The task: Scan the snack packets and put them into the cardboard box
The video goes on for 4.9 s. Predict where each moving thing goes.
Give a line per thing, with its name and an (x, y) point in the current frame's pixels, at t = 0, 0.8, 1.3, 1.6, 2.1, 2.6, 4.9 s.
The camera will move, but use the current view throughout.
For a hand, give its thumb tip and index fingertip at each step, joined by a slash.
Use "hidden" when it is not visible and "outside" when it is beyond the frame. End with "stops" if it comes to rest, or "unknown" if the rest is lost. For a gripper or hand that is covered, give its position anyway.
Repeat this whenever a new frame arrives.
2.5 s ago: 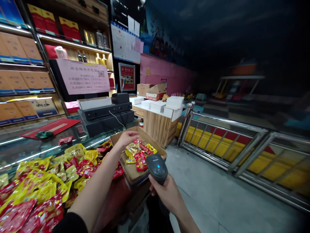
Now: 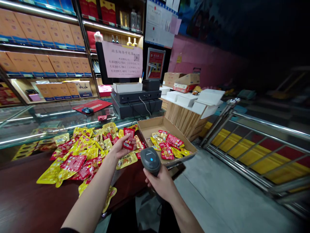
gray barcode scanner: (151, 161) (138, 167) (139, 164) (155, 158) (196, 161) (159, 161) (139, 147)
red snack packet: (129, 139) (132, 140) (132, 138) (140, 133) (151, 136) stops
pale yellow snack packet: (127, 161) (127, 161) (127, 161) (127, 161) (127, 161) (127, 161) (131, 133)
left hand: (130, 134)/(133, 138) (135, 141)/(129, 142) (134, 137)/(129, 138) (143, 134)/(140, 134) (168, 122)/(163, 120) (132, 148)/(131, 144) (135, 140)/(135, 138)
right hand: (144, 168)/(146, 168) (130, 175)/(133, 174) (132, 171)/(134, 171) (147, 165)/(150, 167) (186, 162)/(187, 167) (152, 168)/(153, 164) (134, 153)/(136, 154)

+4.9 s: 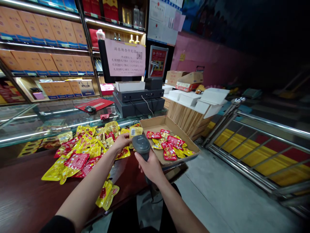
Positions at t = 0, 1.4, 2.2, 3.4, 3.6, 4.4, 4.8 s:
gray barcode scanner: (141, 147) (165, 160) (160, 165) (144, 159) (147, 159) (200, 156) (179, 157)
pale yellow snack packet: (133, 133) (174, 145) stops
small gold snack packet: hidden (137, 144) hidden (135, 141) (135, 141) (150, 133) (150, 133)
right hand: (137, 153)/(139, 153) (159, 165)/(160, 167) (154, 170)/(155, 172) (138, 166)/(140, 169) (142, 167)/(144, 167) (194, 160)/(189, 161) (173, 161)/(171, 163)

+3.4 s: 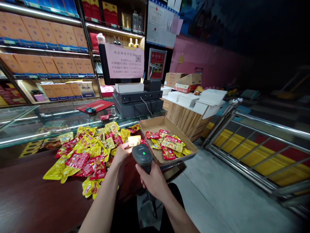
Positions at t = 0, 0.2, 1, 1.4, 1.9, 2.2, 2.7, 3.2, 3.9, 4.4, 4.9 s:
gray barcode scanner: (142, 157) (146, 157) (196, 154) (176, 155) (153, 157) (157, 158) (148, 166) (148, 161) (143, 141) (163, 142) (186, 150)
small gold snack packet: (134, 141) (135, 141) (149, 133) (149, 133) (149, 133) (149, 133) (149, 133) (149, 133) hidden hidden hidden
small red snack packet: (142, 151) (142, 151) (142, 151) (142, 151) (142, 151) (142, 151) (135, 157) (137, 150) (135, 130) (147, 128) (169, 133)
left hand: (137, 148)/(137, 143) (138, 146)/(138, 142) (175, 120)/(170, 117) (157, 131)/(154, 127) (142, 147)/(136, 149) (143, 151)/(136, 146) (138, 157)/(133, 156) (140, 153)/(134, 150) (139, 135)/(136, 131) (150, 130)/(147, 125) (169, 129)/(164, 125)
right hand: (137, 163)/(139, 167) (140, 164)/(143, 165) (190, 157)/(186, 159) (170, 159)/(169, 161) (147, 162)/(148, 163) (150, 163)/(151, 167) (142, 172)/(143, 171) (141, 167)/(142, 165) (137, 145)/(139, 147) (156, 145)/(155, 147) (178, 153)/(176, 156)

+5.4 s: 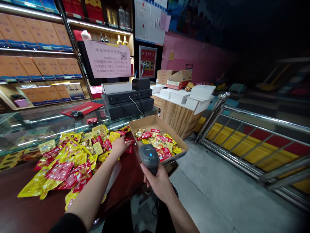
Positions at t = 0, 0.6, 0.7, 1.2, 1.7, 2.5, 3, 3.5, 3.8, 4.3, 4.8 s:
gray barcode scanner: (149, 158) (143, 166) (140, 169) (132, 184) (140, 206) (153, 192) (109, 181) (70, 176) (67, 173) (62, 168) (65, 166)
red snack packet: (128, 145) (124, 152) (123, 156) (122, 169) (130, 186) (144, 142) stops
pinkish red snack packet: (59, 171) (59, 171) (59, 171) (59, 171) (59, 171) (59, 171) (59, 171) (64, 169) (53, 166) (53, 158) (52, 160)
left hand: (129, 143)/(126, 137) (125, 153)/(121, 150) (124, 157)/(117, 155) (122, 178)/(114, 175) (129, 196)/(122, 191) (142, 152)/(136, 149) (84, 163)/(83, 159) (61, 171)/(55, 163) (56, 166)/(56, 160) (60, 161)/(62, 156) (62, 164)/(62, 160)
right hand: (142, 165)/(144, 168) (136, 175)/(138, 176) (133, 177)/(136, 178) (122, 198)/(126, 196) (130, 220)/(134, 220) (141, 205)/(142, 203) (98, 194)/(106, 190) (60, 187)/(68, 179) (56, 186)/(65, 179) (50, 181)/(59, 178) (53, 180)/(62, 177)

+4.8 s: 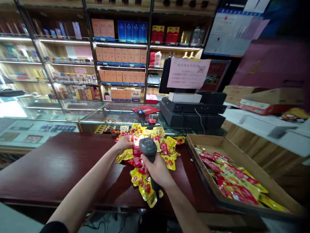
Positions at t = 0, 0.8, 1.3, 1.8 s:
gray barcode scanner: (148, 149) (195, 158) (254, 184) (208, 187)
pinkish red snack packet: (136, 140) (173, 143) (201, 157) (239, 177)
left hand: (139, 146)/(139, 143) (179, 152)/(177, 146) (221, 153)/(211, 146) (228, 203)/(217, 190)
right hand: (142, 155)/(144, 156) (187, 163)/(186, 165) (241, 183)/(233, 187) (207, 210)/(208, 181)

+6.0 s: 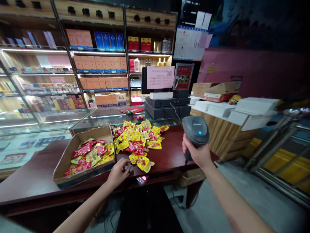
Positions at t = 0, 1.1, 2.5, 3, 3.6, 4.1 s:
gray barcode scanner: hidden (148, 156) (140, 122) (136, 132) (136, 131) (141, 122)
yellow snack packet: hidden (138, 142) (132, 118) (131, 121) (130, 121) (111, 121)
left hand: (131, 165)/(132, 163) (139, 140)/(135, 141) (133, 118)/(132, 121) (132, 121)/(131, 124) (131, 120)/(129, 122) (114, 120)/(110, 121)

